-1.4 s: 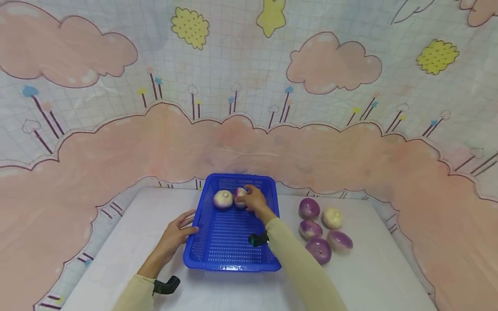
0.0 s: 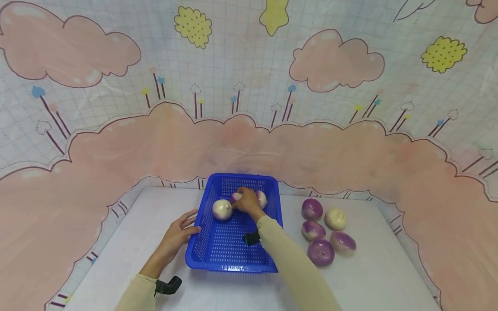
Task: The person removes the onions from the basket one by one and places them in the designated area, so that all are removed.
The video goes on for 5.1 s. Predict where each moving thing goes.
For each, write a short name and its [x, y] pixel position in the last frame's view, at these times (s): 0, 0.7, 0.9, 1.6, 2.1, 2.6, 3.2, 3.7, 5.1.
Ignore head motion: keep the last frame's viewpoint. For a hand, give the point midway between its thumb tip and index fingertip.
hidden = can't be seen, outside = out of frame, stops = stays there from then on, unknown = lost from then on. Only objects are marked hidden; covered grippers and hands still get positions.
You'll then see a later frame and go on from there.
purple and white onion: [239, 199] [240, 196] [236, 194] [234, 196] [243, 198] [258, 192] [281, 192] [298, 195] [293, 208]
right hand: [230, 200] [231, 195] [229, 192] [229, 194] [239, 196] [255, 191] [278, 191] [295, 193] [286, 204]

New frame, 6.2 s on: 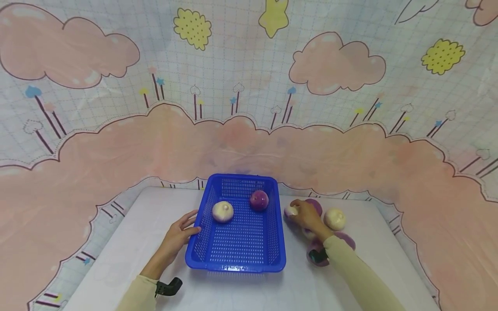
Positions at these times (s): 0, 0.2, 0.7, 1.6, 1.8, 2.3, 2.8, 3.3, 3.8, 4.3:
right hand: [285, 210] [287, 211] [292, 211] [293, 204] [293, 204] [285, 198] [272, 195] [261, 191] [243, 189] [230, 186]

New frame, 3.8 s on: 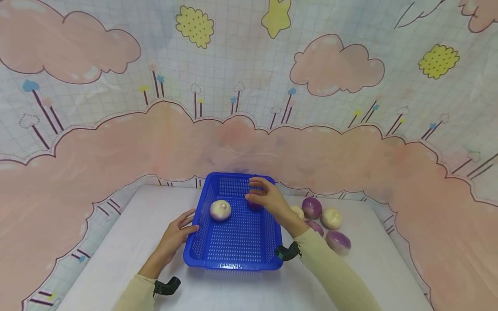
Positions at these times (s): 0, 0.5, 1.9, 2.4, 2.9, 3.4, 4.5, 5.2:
mostly white onion: [220, 210] [220, 210] [220, 210] [220, 210] [220, 210] [222, 206] [217, 201] [231, 198]
right hand: [242, 188] [229, 185] [217, 201] [217, 204] [216, 205] [217, 200] [213, 195] [229, 193]

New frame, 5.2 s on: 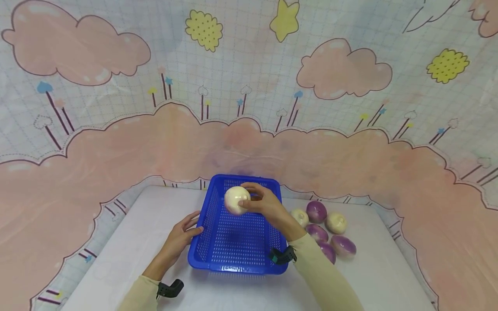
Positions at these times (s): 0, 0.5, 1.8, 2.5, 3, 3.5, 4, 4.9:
mostly white onion: [237, 200] [257, 199] [303, 223] [302, 231] [295, 234] [293, 238] stops
right hand: [235, 195] [255, 195] [302, 218] [299, 226] [293, 228] [287, 231] [290, 234] [305, 222]

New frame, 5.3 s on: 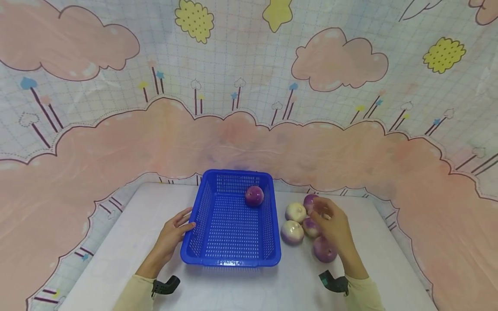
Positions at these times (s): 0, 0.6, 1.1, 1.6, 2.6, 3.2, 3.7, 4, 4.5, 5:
right hand: [306, 205] [286, 194] [265, 190] [251, 190] [241, 197] [244, 201] [244, 204] [241, 201] stops

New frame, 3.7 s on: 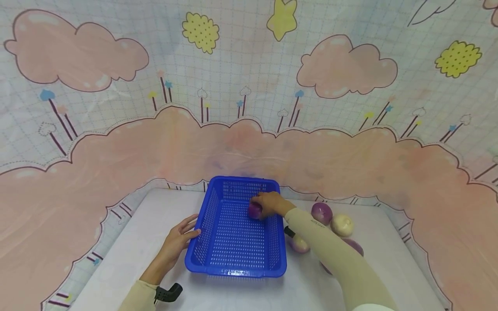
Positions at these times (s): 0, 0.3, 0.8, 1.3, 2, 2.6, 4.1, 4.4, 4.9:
purple onion: [257, 210] [254, 206] [252, 202] [251, 203] [269, 193] [297, 194] [314, 252] [312, 259] [310, 260]
right hand: [250, 211] [247, 208] [244, 204] [244, 206] [263, 195] [290, 195] [308, 254] [306, 260] [305, 261]

